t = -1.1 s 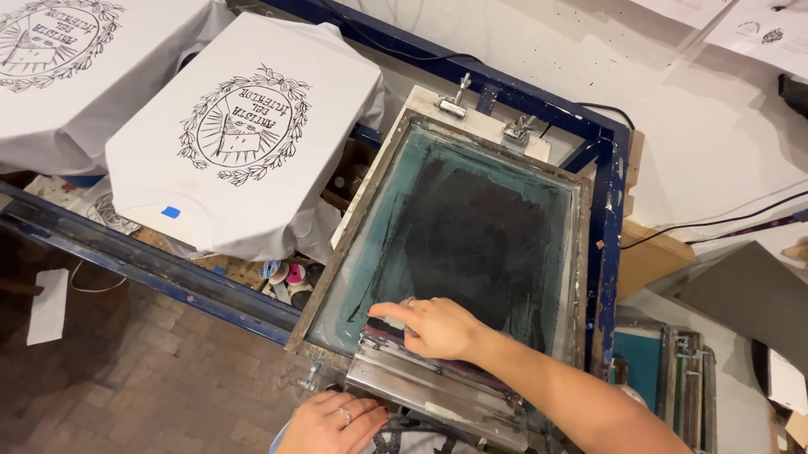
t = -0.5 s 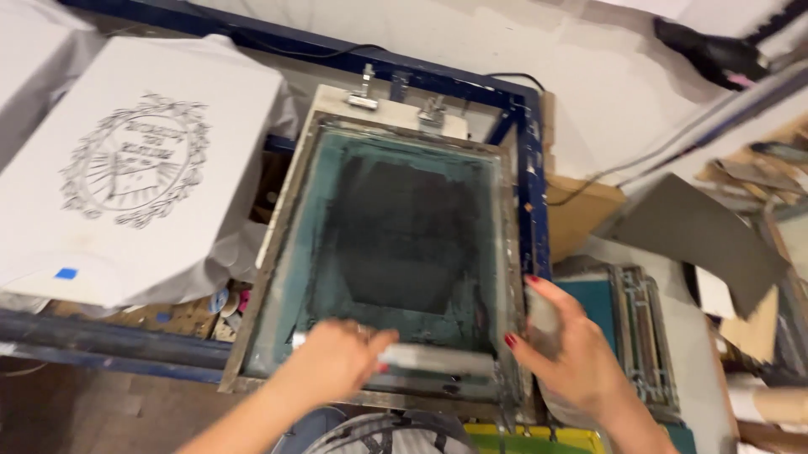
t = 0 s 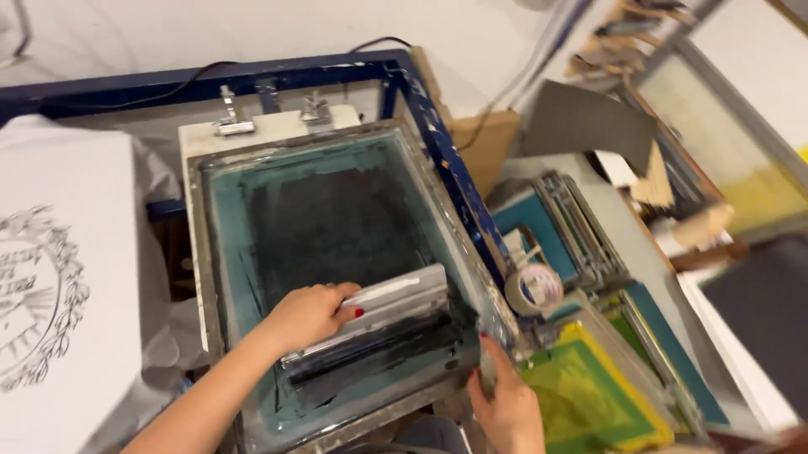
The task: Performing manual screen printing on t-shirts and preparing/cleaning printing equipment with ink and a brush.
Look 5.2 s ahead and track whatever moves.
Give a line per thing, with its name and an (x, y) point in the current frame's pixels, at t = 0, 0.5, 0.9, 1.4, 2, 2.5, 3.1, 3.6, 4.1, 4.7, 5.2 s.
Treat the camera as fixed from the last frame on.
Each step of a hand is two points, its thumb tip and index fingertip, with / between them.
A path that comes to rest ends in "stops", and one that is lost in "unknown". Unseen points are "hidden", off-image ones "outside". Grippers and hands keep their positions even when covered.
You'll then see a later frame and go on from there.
metal squeegee with inky blade: (369, 322) (363, 321) (363, 322) (360, 323) (362, 320) (362, 321) (362, 320) (361, 322) (362, 322) (369, 321) (376, 385)
small clear spray bottle: (489, 362) (467, 369) (468, 375) (464, 374) (432, 388) (411, 398) (374, 415) (352, 424) (345, 433) (369, 428) (566, 241)
left hand: (353, 309)/(359, 289) (351, 304)/(357, 289) (353, 309)/(359, 285) (353, 309)/(356, 283) (355, 307)/(359, 285) (356, 306)/(360, 285) (357, 308)/(360, 282) (357, 310)/(360, 283) (356, 311)/(360, 284) (363, 312)/(367, 288) (383, 419)/(397, 393)
right hand: (474, 373)/(483, 337) (455, 371)/(464, 346) (453, 377)/(466, 354) (450, 379)/(463, 353) (422, 394)/(426, 362) (401, 402)/(406, 373) (368, 423)/(367, 387) (351, 432)/(340, 397) (341, 434)/(335, 406) (356, 436)/(358, 400) (588, 235)/(658, 204)

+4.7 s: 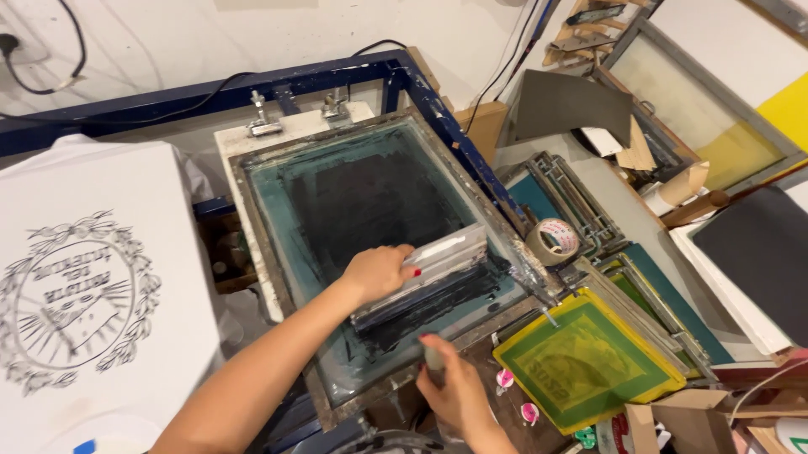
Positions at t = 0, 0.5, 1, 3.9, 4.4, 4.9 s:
metal squeegee with inky blade: (420, 276) (436, 327) (445, 331) hidden hidden hidden
small clear spray bottle: (436, 363) (581, 186) (531, 190) hidden hidden hidden
left hand: (416, 267)/(412, 250) (445, 357)/(454, 332) (460, 365)/(447, 344) unknown
right hand: (424, 373)/(424, 340) (600, 177)/(654, 143) (534, 178)/(552, 143) unknown

